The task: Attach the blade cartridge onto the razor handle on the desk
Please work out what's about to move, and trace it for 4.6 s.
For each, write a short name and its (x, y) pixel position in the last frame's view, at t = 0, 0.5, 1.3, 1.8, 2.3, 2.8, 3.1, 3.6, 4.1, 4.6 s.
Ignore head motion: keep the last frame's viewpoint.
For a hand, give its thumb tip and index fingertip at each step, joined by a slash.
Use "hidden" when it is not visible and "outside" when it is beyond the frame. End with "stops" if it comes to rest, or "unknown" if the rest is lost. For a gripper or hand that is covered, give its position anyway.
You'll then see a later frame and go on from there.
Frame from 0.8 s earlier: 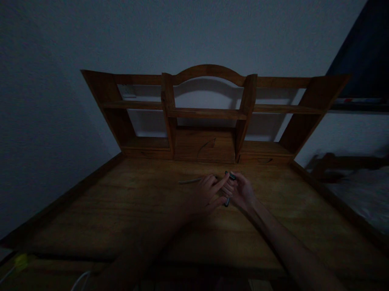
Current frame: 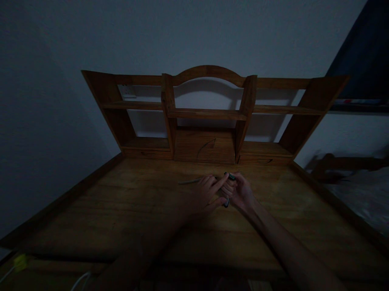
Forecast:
silver and black razor handle: (229, 191) (232, 183) (225, 181) (226, 182) (234, 175) (232, 177) stops
small dark cylinder with light markings: hidden (219, 189) (219, 189) (218, 187) (207, 188) (206, 194) stops
small black blade cartridge: (232, 177) (234, 167) hidden hidden hidden hidden hidden hidden hidden hidden
left hand: (227, 202)/(228, 175) (209, 178)/(204, 180) (204, 202)/(207, 187) (219, 189)/(221, 185) (209, 188)/(207, 188) (207, 198)/(206, 196) (206, 197)/(205, 196) (205, 196)/(204, 198) (206, 196)/(204, 197) (205, 197)/(202, 194)
right hand: (231, 174)/(237, 185) (239, 164)/(240, 179) (225, 191)/(223, 186) (226, 188)/(223, 185) (231, 178)/(230, 176) (230, 181)/(229, 181) (229, 182)/(228, 181) stops

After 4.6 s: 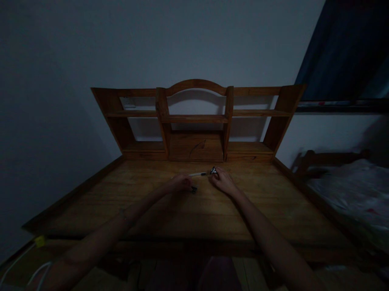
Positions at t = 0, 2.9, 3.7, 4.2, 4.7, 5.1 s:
silver and black razor handle: (215, 172) (262, 179) (282, 176) (273, 180) (275, 182) (277, 184)
white toothbrush with dark bristles: (191, 175) hidden hidden (258, 189) stops
small dark cylinder with light markings: (194, 188) hidden (264, 183) stops
small dark cylinder with light markings: (193, 191) hidden (266, 186) stops
right hand: (212, 176)/(213, 175) (265, 186)/(256, 177) (280, 176)/(278, 174) (276, 180)/(276, 177) (273, 173)/(274, 172) (226, 178)/(224, 178)

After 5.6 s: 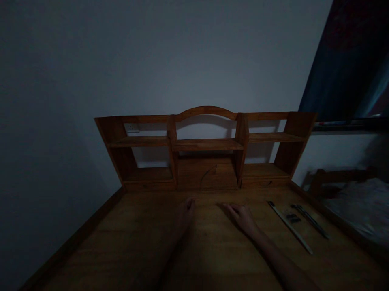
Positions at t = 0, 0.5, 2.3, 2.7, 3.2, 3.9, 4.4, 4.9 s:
silver and black razor handle: (311, 221) (311, 221) (289, 213) (256, 217) (218, 211) (226, 211) (221, 214) (224, 208)
white toothbrush with dark bristles: (290, 226) (290, 226) (285, 223) (250, 226) (210, 233) (210, 235) (203, 234) (197, 233)
small black blade cartridge: (295, 206) (295, 206) (283, 205) (251, 210) (214, 206) (219, 202) (214, 206) (216, 202)
left hand: (193, 201)/(196, 199) (195, 201)/(198, 200) (192, 202)/(195, 200) (193, 202)/(196, 201) (193, 202)/(196, 202) (209, 217)/(207, 218) (206, 215)/(205, 215) (202, 209)/(203, 210)
right hand: (227, 206)/(224, 209) (223, 214)/(219, 218) (283, 221)/(287, 215) (250, 225)/(250, 214) (210, 220)/(211, 211) (225, 213)/(226, 212) (219, 217)/(221, 216) (225, 212)/(224, 208)

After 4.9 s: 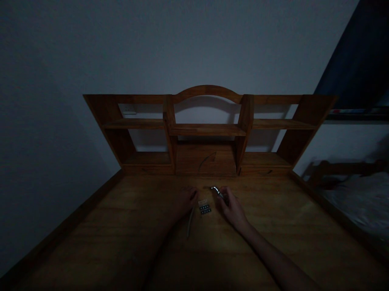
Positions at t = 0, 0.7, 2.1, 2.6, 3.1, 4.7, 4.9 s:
silver and black razor handle: (219, 194) (218, 195) (219, 198) (216, 199) (216, 199) (227, 192) (227, 192)
white toothbrush with dark bristles: (191, 215) (191, 214) (189, 217) (189, 217) (189, 217) (191, 191) (191, 191)
left hand: (198, 193)/(200, 195) (196, 191)/(199, 193) (205, 191)/(209, 184) (188, 182)/(205, 183) (188, 182)/(203, 182) (193, 182)/(196, 187) (198, 185)/(200, 186)
right hand: (220, 197)/(219, 194) (221, 198)/(219, 195) (220, 191)/(215, 204) (216, 195)/(216, 204) (216, 196)/(217, 204) (227, 187)/(220, 190) (227, 187)/(222, 192)

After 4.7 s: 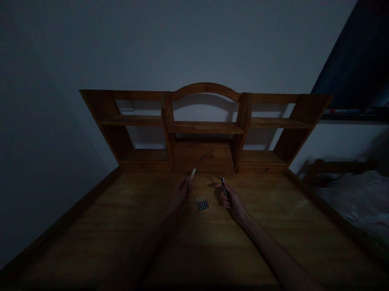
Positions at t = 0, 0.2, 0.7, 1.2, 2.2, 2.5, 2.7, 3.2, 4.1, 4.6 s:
silver and black razor handle: (224, 188) (224, 188) (221, 189) (217, 190) stops
white toothbrush with dark bristles: (188, 188) (188, 187) (197, 191) (198, 190) (199, 188) (202, 189) (200, 188) (204, 189) stops
left hand: (191, 179)/(194, 184) (196, 182)/(198, 183) (201, 189)/(205, 181) unknown
right hand: (225, 184)/(218, 187) (225, 184)/(220, 189) (222, 185)/(217, 189) (218, 190)/(213, 193) stops

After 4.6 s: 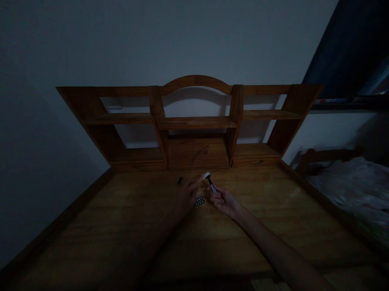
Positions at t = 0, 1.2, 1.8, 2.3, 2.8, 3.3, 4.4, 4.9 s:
white toothbrush with dark bristles: (198, 184) (188, 182) (192, 182) (193, 180) (196, 182) (193, 182) (192, 182) (195, 183)
left hand: (197, 187)/(202, 176) (192, 182)/(194, 172) (193, 181)/(197, 183) (194, 182)/(198, 177) (196, 183)/(200, 173) stops

